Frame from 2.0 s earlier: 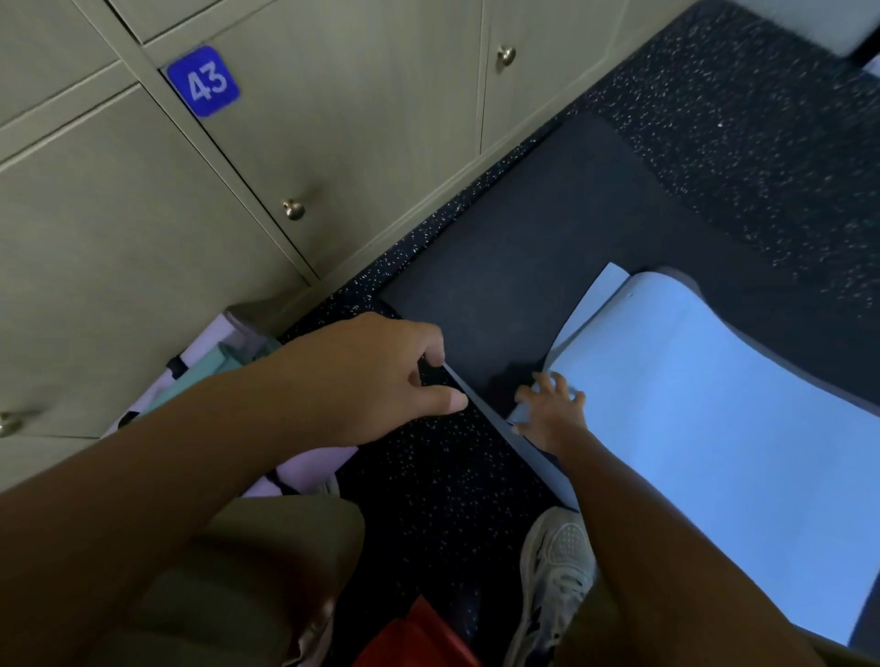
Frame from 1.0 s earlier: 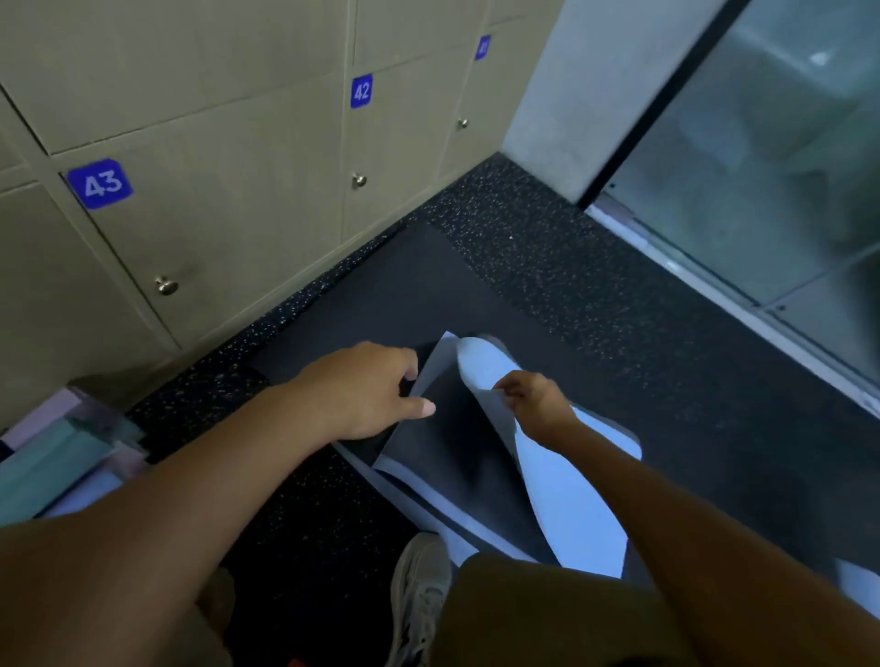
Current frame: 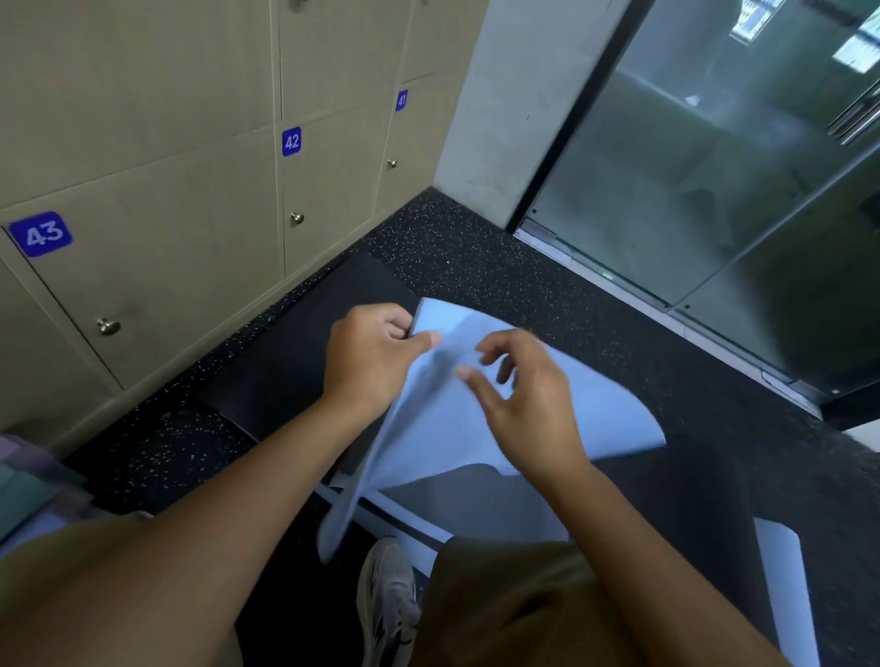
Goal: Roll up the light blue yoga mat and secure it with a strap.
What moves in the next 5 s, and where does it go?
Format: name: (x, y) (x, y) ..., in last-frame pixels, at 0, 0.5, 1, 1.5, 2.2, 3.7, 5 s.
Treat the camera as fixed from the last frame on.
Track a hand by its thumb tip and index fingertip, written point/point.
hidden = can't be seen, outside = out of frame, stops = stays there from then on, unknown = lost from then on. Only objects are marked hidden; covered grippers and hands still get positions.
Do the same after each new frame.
light blue yoga mat: (461, 406) (409, 466) (404, 420) (405, 473) hidden hidden hidden
left hand: (439, 337)/(413, 349) (378, 300)/(357, 313) (388, 373)/(371, 356) (331, 374)/(318, 375) (150, 558)/(122, 529) unknown
right hand: (459, 370)/(480, 354) (411, 441)/(439, 441) (425, 395)/(431, 406) (441, 394)/(462, 391) (421, 522)/(462, 505) unknown

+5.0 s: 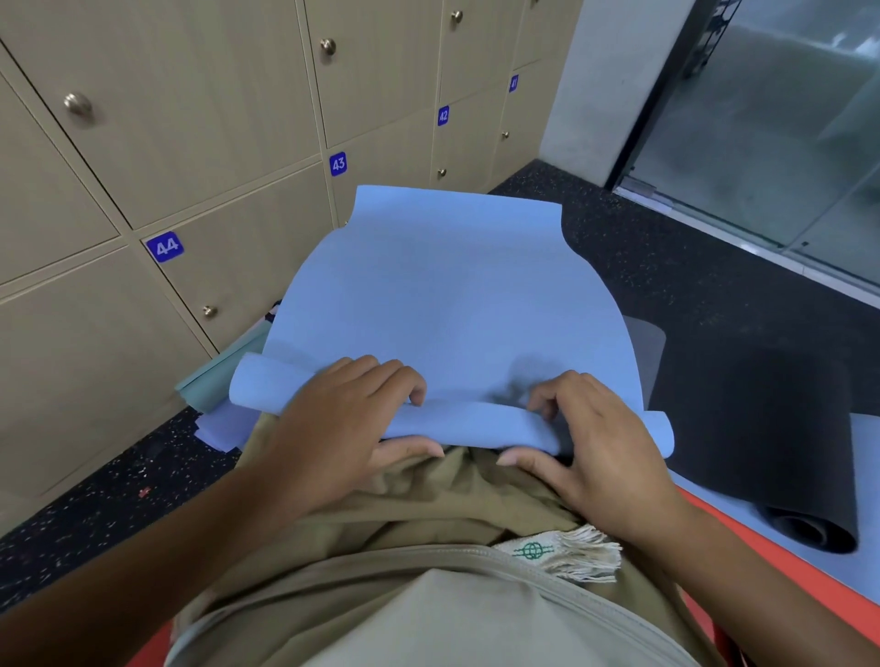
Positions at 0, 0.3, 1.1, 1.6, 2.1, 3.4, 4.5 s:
light blue yoga mat: (447, 319) (449, 318) (449, 306) (452, 303) (454, 293) (454, 270) (456, 249)
left hand: (449, 437)/(409, 404) (446, 430)/(404, 401) (444, 383)/(400, 390) (448, 367)/(417, 367) (451, 372)/(417, 350) (445, 329)/(430, 318) (447, 310)/(432, 277)
right hand: (501, 448)/(537, 414) (500, 443)/(532, 423) (496, 390)/(543, 394) (500, 376)/(538, 380) (500, 367)/(536, 363) (494, 304)/(520, 309) (492, 280)/(507, 287)

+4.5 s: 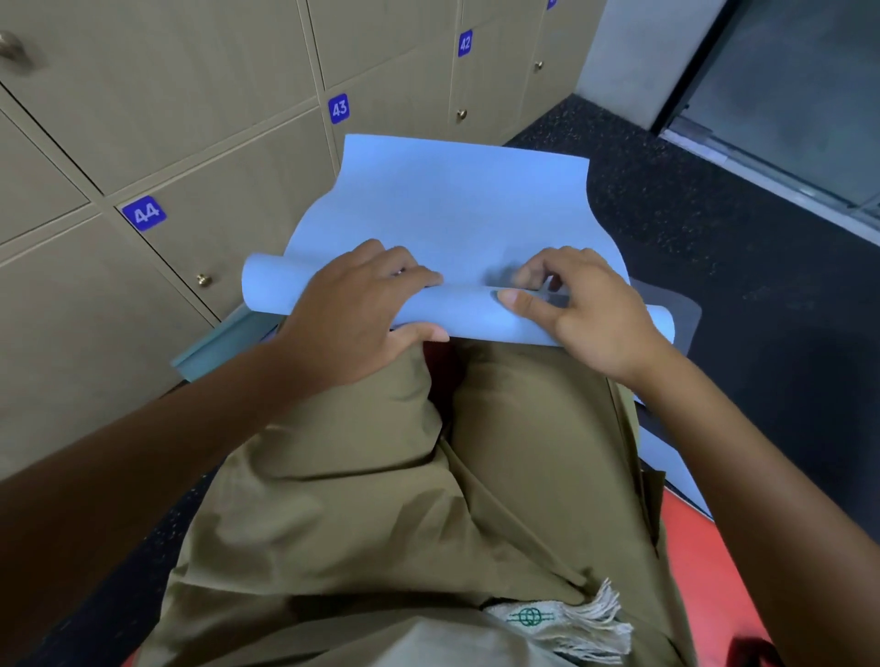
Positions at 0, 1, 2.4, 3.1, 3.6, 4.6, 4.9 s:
light blue yoga mat: (461, 248) (470, 205) (460, 192) (457, 269) (459, 341) (461, 309) (465, 304)
left hand: (446, 328)/(431, 279) (456, 260)/(440, 231) (454, 243)/(419, 196) (458, 348)/(419, 270) (463, 445)/(420, 388) (473, 367)/(447, 310) (480, 331)/(460, 305)
right hand: (504, 291)/(523, 296) (502, 233)/(525, 266) (503, 164)/(524, 204) (515, 322)/(549, 252) (517, 421)/(544, 359) (517, 324)/(529, 316) (518, 331)/(535, 308)

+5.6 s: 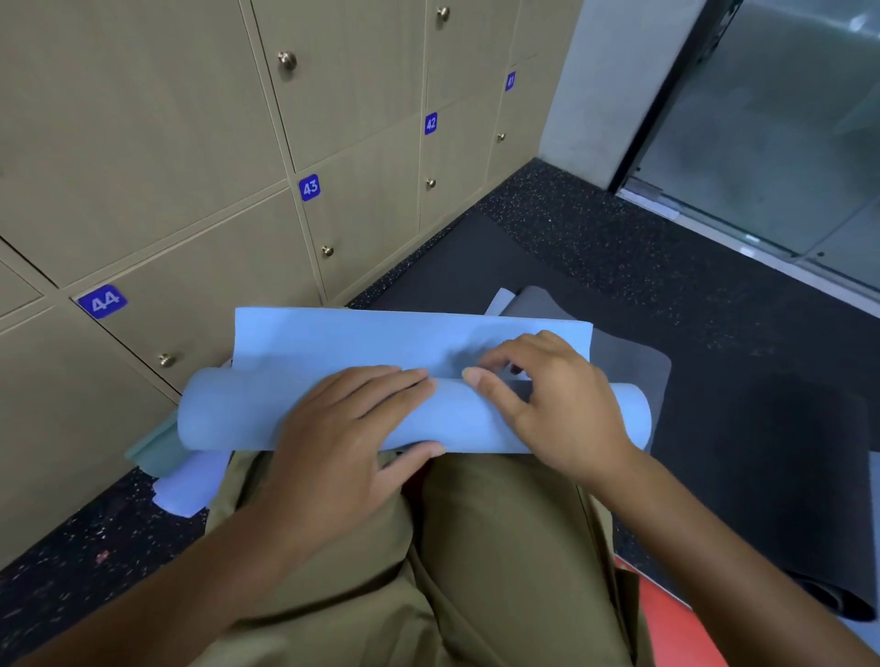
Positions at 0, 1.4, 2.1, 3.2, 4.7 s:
light blue yoga mat: (433, 402) (431, 337) (460, 289) (510, 339) (534, 373)
left hand: (436, 437)/(424, 386) (469, 378)/(429, 309) (464, 329)/(461, 266) (565, 287)/(530, 204) (744, 495)/(743, 393)
right hand: (472, 367)/(483, 379) (528, 332)/(540, 314) (593, 264)/(598, 256) (550, 228)/(544, 154) (825, 564)/(809, 549)

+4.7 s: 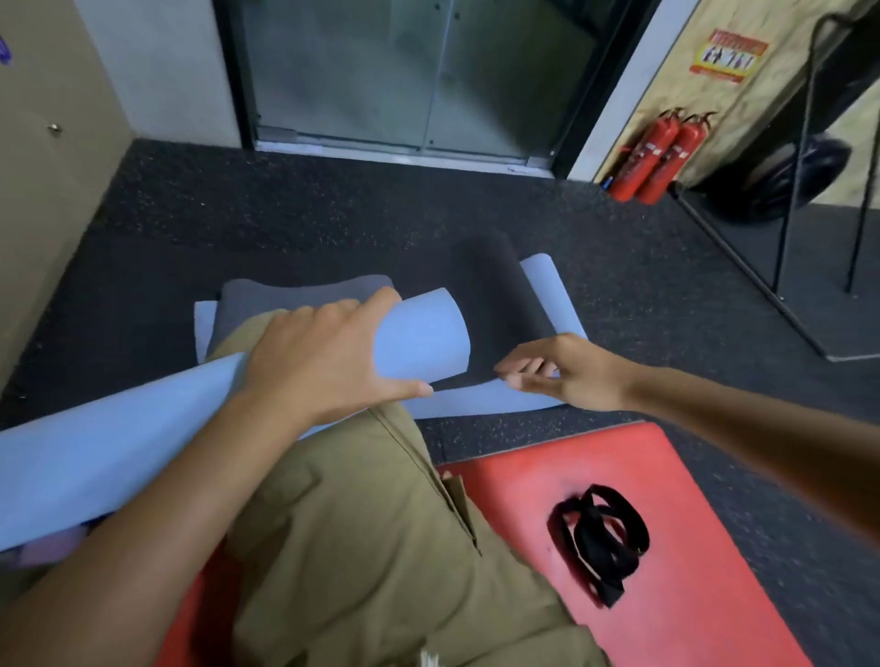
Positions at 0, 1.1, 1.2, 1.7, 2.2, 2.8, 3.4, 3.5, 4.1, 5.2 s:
light blue yoga mat: (206, 413) (226, 404) (226, 404) (209, 416) (208, 421) (199, 427) (170, 415) (176, 419) (195, 427) (46, 353)
black elastic strap: (617, 518) (608, 512) (603, 513) (509, 413) (474, 358) (413, 325) (405, 334) (397, 331) (368, 319) (251, 238)
left hand: (435, 383)/(397, 302) (435, 387)/(399, 308) (434, 385)/(398, 307) (425, 376)/(382, 307) (424, 379)/(381, 314) (439, 404)/(396, 268) (373, 421)/(346, 282) (356, 417)/(321, 286) (344, 397)/(306, 296) (237, 326)/(196, 212)
right hand: (509, 380)/(501, 374) (603, 506)/(605, 503) (598, 499)/(605, 501) (515, 413)/(481, 387) (460, 371)/(447, 318) (407, 351)/(398, 305) (406, 335)/(395, 296) (394, 327)/(392, 275) (370, 308)/(392, 272) (267, 157)/(264, 159)

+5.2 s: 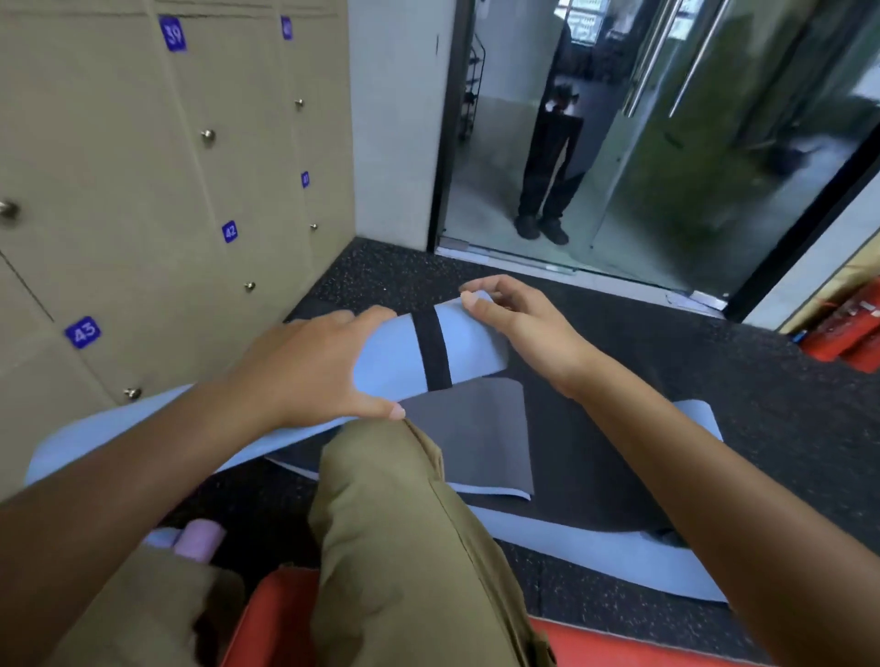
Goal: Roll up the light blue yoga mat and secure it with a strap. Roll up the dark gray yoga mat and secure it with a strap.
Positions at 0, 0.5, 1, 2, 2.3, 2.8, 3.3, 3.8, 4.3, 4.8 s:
light blue yoga mat: (275, 399) (97, 417) outside outside outside stops
black elastic strap: (432, 347) (198, 350) (54, 484) (37, 524) (36, 519) (36, 519) (36, 519) (36, 519) (36, 519) hidden
dark gray yoga mat: (474, 433) (474, 433) (474, 433) (474, 433) (474, 433) (474, 433) (474, 433) (474, 433) (372, 354) (345, 343)
left hand: (408, 419)/(402, 322) (169, 413)/(151, 338) (43, 543)/outside (16, 508)/outside (105, 432)/(82, 415) (267, 424)/(253, 415) (282, 406)/(268, 404) (285, 400)/(274, 401) (292, 387)/(279, 384) (302, 371)/(292, 358)
right hand: (465, 294)/(460, 292) (319, 328)/(320, 327) (245, 389)/(245, 388) (240, 408)/(241, 408) (272, 401)/(276, 400) (339, 422)/(341, 418) (336, 450)/(342, 435) (343, 458)/(350, 434) (366, 404)/(360, 406) (375, 348)/(369, 353)

